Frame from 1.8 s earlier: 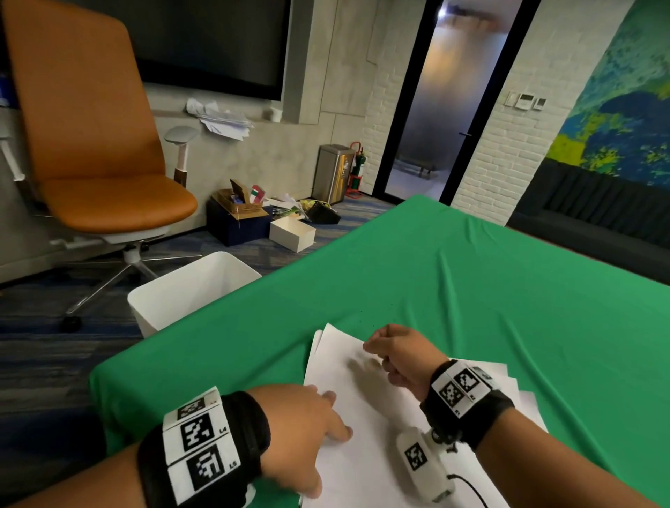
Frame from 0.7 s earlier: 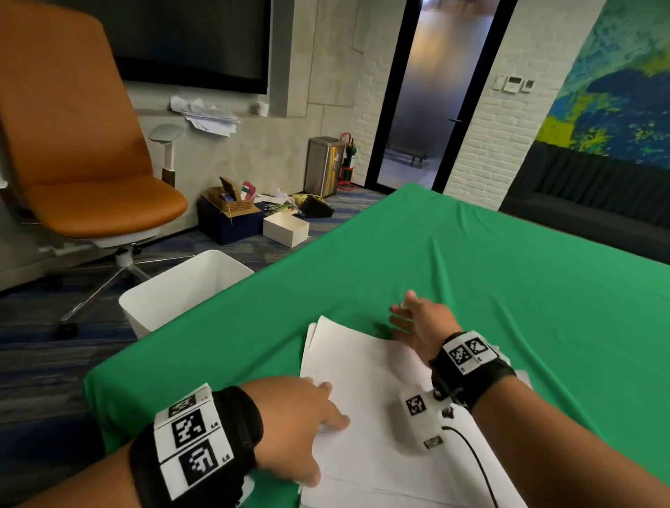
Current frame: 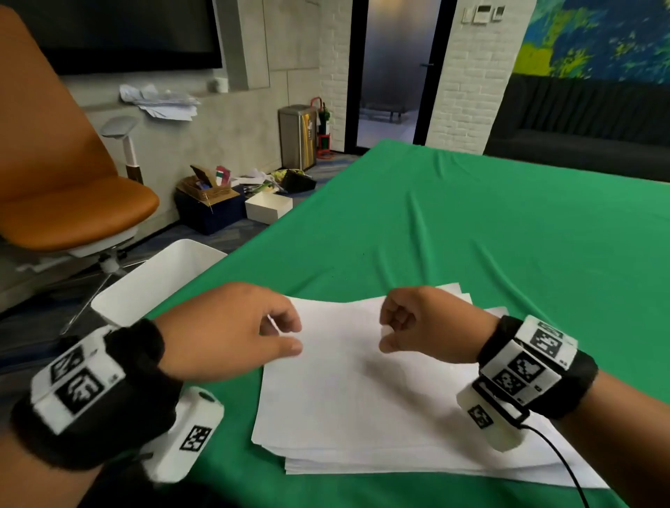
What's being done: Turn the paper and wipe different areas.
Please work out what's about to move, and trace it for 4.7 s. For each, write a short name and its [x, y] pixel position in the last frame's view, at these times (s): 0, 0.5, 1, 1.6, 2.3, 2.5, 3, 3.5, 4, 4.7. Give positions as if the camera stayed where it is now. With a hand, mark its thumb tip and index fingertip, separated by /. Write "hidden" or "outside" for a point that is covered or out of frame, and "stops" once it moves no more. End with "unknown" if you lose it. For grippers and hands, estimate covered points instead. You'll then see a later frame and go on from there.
white paper sheet: [403, 379] [402, 384] [385, 391] stops
small white eraser: hidden hidden [334, 328] [343, 320] [347, 325] [349, 324] [351, 342] [355, 334] [352, 307] [351, 348]
left hand: [306, 345]/[302, 331] [317, 319]/[316, 313] [331, 334]/[332, 323] [343, 327]/[344, 318] [344, 329]/[346, 324] [345, 329]/[348, 325] [349, 342]/[353, 338] [351, 332]/[354, 329] [348, 314]/[351, 305] [348, 345]/[351, 344]
right hand: [377, 348]/[386, 326] [376, 385]/[384, 316] [383, 425]/[372, 339] [382, 421]/[368, 335] stops

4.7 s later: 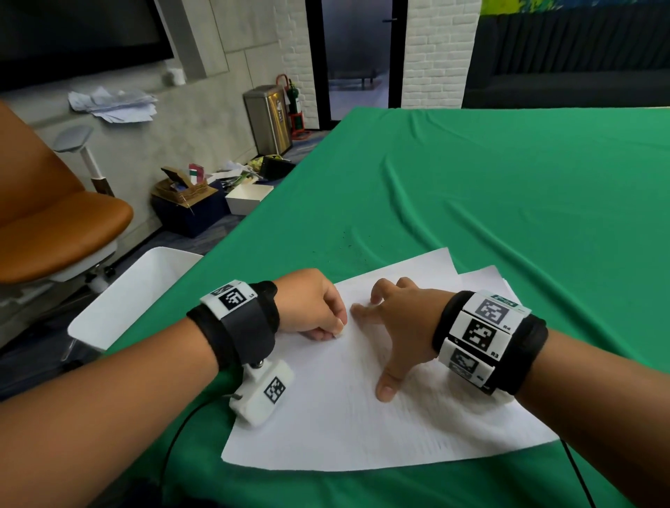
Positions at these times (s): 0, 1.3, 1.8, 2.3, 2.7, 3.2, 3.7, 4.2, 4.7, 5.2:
white paper sheet: [379, 367] [379, 365] [382, 353] stops
small white eraser: [339, 332] [323, 311] [328, 302] [331, 314] [338, 338] [338, 345] hidden hidden hidden hidden
left hand: [336, 330]/[339, 328] [320, 309]/[322, 306] [326, 296]/[327, 300] [328, 307]/[330, 310] [337, 334]/[339, 335] [338, 338]/[340, 341] [343, 361]/[345, 363] [345, 397]/[346, 398] [352, 425]/[353, 424] [343, 394]/[345, 392]
right hand: [378, 401]/[359, 313] [380, 402]/[370, 318] [383, 401]/[363, 304] [386, 404]/[359, 300] stops

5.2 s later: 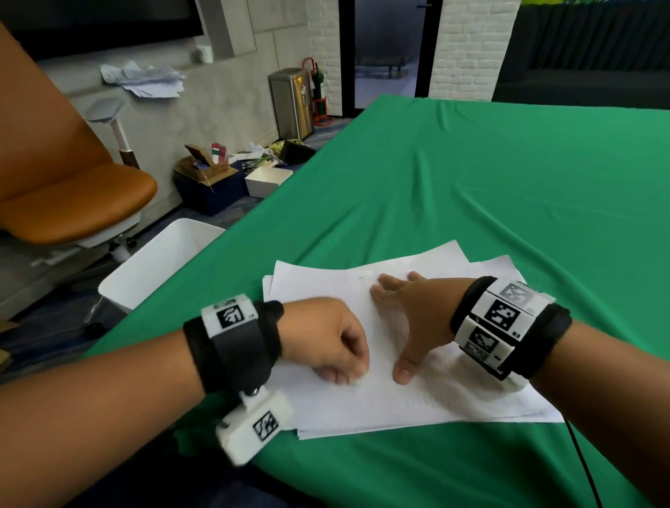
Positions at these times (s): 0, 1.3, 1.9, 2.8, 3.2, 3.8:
white paper sheet: [398, 337] [398, 337] [398, 337] [398, 337] [385, 339] [382, 337]
small white eraser: hidden [310, 308] [307, 322] [310, 326] [315, 325] [276, 226]
left hand: [357, 368]/[358, 366] [309, 315]/[312, 309] [307, 325]/[310, 320] [311, 327]/[313, 322] [319, 328]/[318, 323] [276, 224]/[279, 228]
right hand: [398, 382]/[376, 282] [342, 363]/[341, 365] [354, 280]/[347, 272] [386, 243]/[381, 239] [391, 345]/[385, 286] [395, 354]/[389, 287]

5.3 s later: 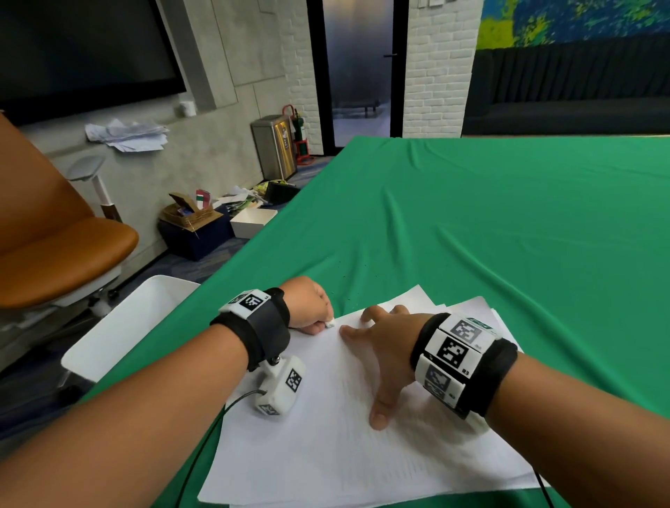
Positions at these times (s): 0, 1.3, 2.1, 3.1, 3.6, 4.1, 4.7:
small white eraser: [330, 323] [330, 352] [336, 370] [324, 351] [315, 312] [308, 277] [335, 347]
left hand: [324, 317]/[331, 319] [328, 347]/[333, 348] [328, 367]/[333, 367] [324, 348]/[329, 351] [312, 320]/[315, 330] [311, 280]/[310, 277] [328, 352]/[334, 349]
right hand: [377, 429]/[343, 331] [376, 428]/[343, 331] [378, 433]/[345, 330] [376, 432]/[343, 329] [377, 432]/[346, 328] [373, 429]/[360, 310] [377, 429]/[365, 328]

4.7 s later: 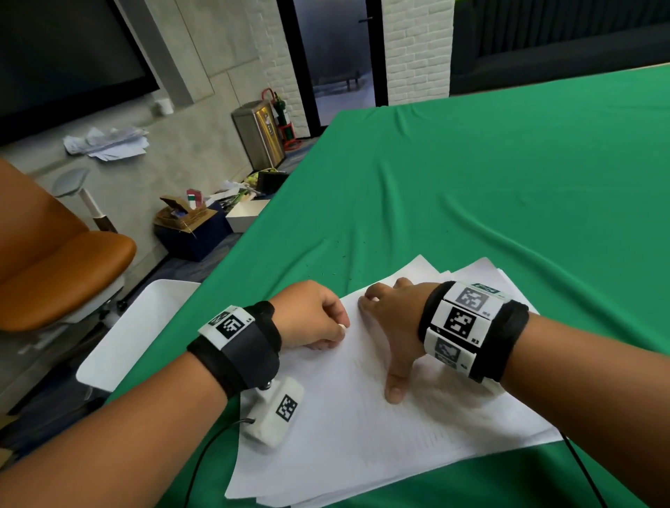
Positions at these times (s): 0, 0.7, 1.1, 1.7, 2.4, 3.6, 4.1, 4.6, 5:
small white eraser: [342, 328] [331, 307] hidden hidden [341, 354] hidden hidden [373, 494] hidden
left hand: [336, 334]/[341, 330] [328, 303]/[325, 299] [280, 318]/[282, 314] [340, 349]/[338, 344] [338, 350]/[340, 349] [352, 421]/[353, 417] [359, 423]/[361, 420] [374, 478]/[376, 472] [372, 446]/[375, 443]

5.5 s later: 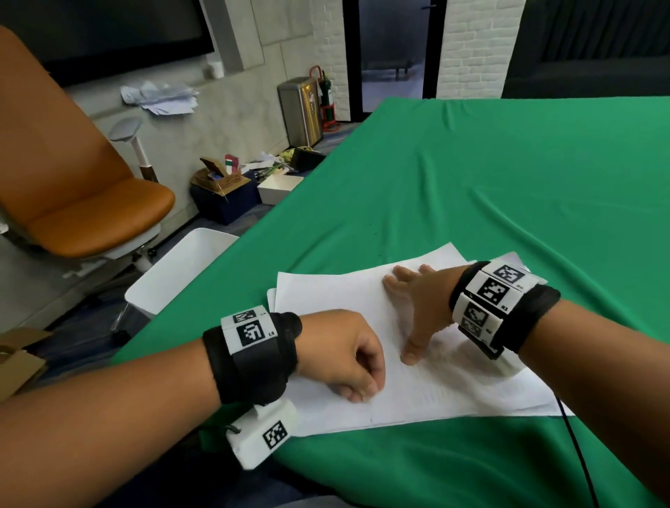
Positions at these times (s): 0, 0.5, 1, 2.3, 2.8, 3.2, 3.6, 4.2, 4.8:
white paper sheet: [401, 337] [401, 337] [397, 337] [384, 329] [384, 329] [384, 329] [392, 337] [408, 342] [406, 340]
small white eraser: hidden hidden [327, 334] [327, 336] [330, 339] [331, 340] [330, 338] [305, 313] [293, 314]
left hand: [371, 386]/[372, 384] [323, 312]/[328, 311] [323, 335]/[329, 333] [327, 331]/[331, 335] [328, 332]/[330, 338] [331, 336]/[330, 335] [329, 333]/[328, 333] [310, 308]/[312, 310] [291, 310]/[297, 310]
right hand: [410, 364]/[388, 274] [407, 361]/[388, 277] [398, 365]/[398, 301] [360, 397]/[347, 403] [343, 290]/[333, 298] [329, 268]/[318, 273] [392, 273]/[370, 267] [447, 274]/[436, 267] [586, 292]/[591, 310]

